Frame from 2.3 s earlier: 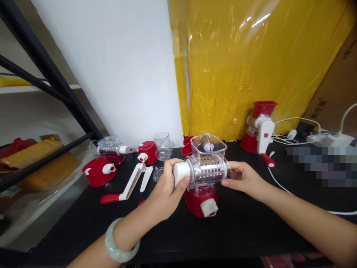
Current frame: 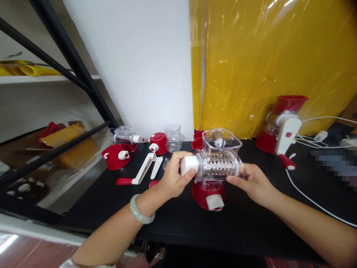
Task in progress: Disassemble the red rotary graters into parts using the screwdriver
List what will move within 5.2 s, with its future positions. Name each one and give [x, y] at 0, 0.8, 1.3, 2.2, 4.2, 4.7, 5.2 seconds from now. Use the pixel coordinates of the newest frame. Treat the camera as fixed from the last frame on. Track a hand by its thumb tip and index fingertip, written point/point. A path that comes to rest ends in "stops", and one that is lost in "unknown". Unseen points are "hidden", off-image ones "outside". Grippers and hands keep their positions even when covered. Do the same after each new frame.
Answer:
white crank handle with red grip: [186, 167] [186, 165] [186, 167] [154, 176] [151, 183] [149, 181] [148, 181]
perforated steel grater drum: [219, 165] [219, 165] [219, 165] [248, 162] [228, 138] [232, 137] [240, 136]
left hand: [194, 170]/[190, 156] [192, 169]/[190, 157] [194, 172]/[193, 157] [157, 155]/[165, 152] [156, 164]/[166, 160] [154, 161]/[163, 159] [157, 157]/[162, 158]
right hand: [224, 178]/[218, 177] [223, 178]/[223, 181] [223, 178]/[221, 180] [262, 153]/[251, 159] [211, 144]/[210, 137] [217, 144]/[216, 136] [221, 143]/[221, 135]

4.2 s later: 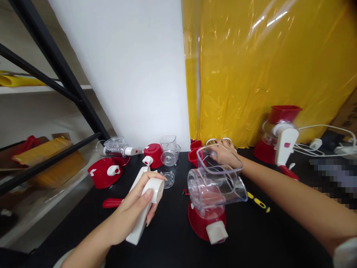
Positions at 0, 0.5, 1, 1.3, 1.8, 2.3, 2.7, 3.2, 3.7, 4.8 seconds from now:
white crank handle with red grip: [142, 212] [141, 210] [139, 209] [152, 213] [157, 226] stops
perforated steel grater drum: [226, 149] [231, 147] [239, 146] hidden hidden hidden hidden hidden [239, 147] [239, 147]
clear plastic grater housing: [215, 182] [215, 182] [215, 182] [215, 182] [217, 188] [213, 188] [212, 187] [215, 181] [257, 162] [251, 169]
red grater base with white knob: [208, 222] [208, 222] [208, 222] [208, 222] [208, 222] [208, 222] [210, 223] [210, 222] [208, 215] [115, 148]
left hand: [149, 188]/[161, 179] [147, 185]/[158, 179] [150, 178]/[156, 177] [171, 182]/[165, 185] [185, 201]/[180, 198] [216, 260]/[195, 208] [215, 246]/[197, 205] [212, 246]/[196, 205] [214, 250]/[191, 189] [113, 157]/[107, 130]
right hand: [210, 155]/[208, 148] [216, 155]/[214, 147] [220, 154]/[219, 145] [225, 143]/[218, 137] [199, 178]/[190, 156] [199, 171]/[195, 161] [201, 171]/[194, 162] [218, 159]/[205, 157] [250, 136]/[247, 132] [233, 150]/[234, 142]

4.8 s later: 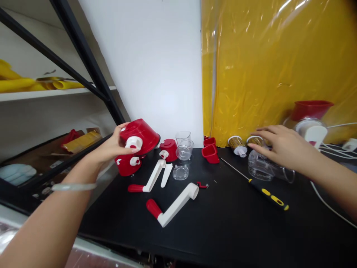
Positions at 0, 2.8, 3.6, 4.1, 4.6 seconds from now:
white crank handle with red grip: [175, 208] [175, 208] [173, 184] [164, 198] [164, 198]
clear plastic grater housing: [268, 164] [266, 163] [281, 144] [235, 151] [218, 156]
red grater base with white knob: [139, 138] [165, 136] stops
left hand: [138, 146]/[132, 124] [162, 156]/[143, 141] [176, 190]/[178, 176] [225, 179]/[212, 128] [217, 179]/[210, 135]
right hand: [249, 145]/[250, 137] [245, 149]/[236, 132] [283, 134]/[280, 117] [236, 143]/[221, 151] [223, 148]/[228, 151]

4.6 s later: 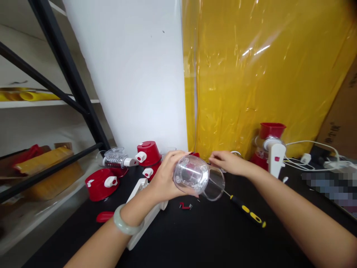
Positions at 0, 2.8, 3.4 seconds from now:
clear plastic grater housing: [197, 177] [178, 182] [181, 185]
black and yellow screwdriver: [237, 202] [221, 153] [223, 150]
left hand: [198, 201]/[190, 156] [187, 194]/[181, 166] [189, 196]/[183, 168]
right hand: [205, 166]/[210, 169] [237, 134]/[238, 149] [242, 149]/[240, 139]

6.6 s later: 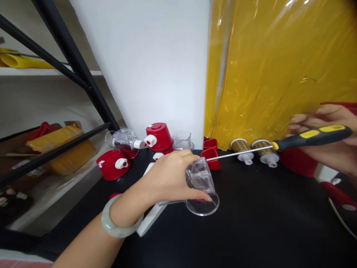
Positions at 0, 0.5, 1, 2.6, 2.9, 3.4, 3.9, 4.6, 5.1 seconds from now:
black and yellow screwdriver: [268, 143] [270, 141] [263, 140] hidden [260, 141] [257, 142] [257, 144] [257, 147] [257, 148]
left hand: [212, 203]/[202, 163] [210, 198]/[200, 159] [208, 195]/[199, 157] [207, 197]/[196, 162] [208, 198]/[197, 163] [210, 201]/[198, 163] [211, 204]/[200, 167] [212, 206]/[199, 172] [210, 204]/[198, 166]

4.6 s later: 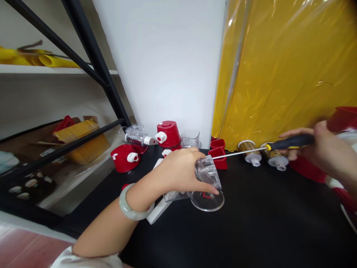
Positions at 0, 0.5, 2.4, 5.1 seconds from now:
black and yellow screwdriver: [267, 147] [266, 148] [265, 145] [279, 145]
left hand: [221, 198]/[208, 168] [219, 196]/[207, 162] [220, 196]/[207, 164] [217, 189]/[205, 160]
right hand: [303, 124]/[285, 135] [300, 123]/[285, 135] [296, 132]/[294, 135] [316, 129]/[310, 128]

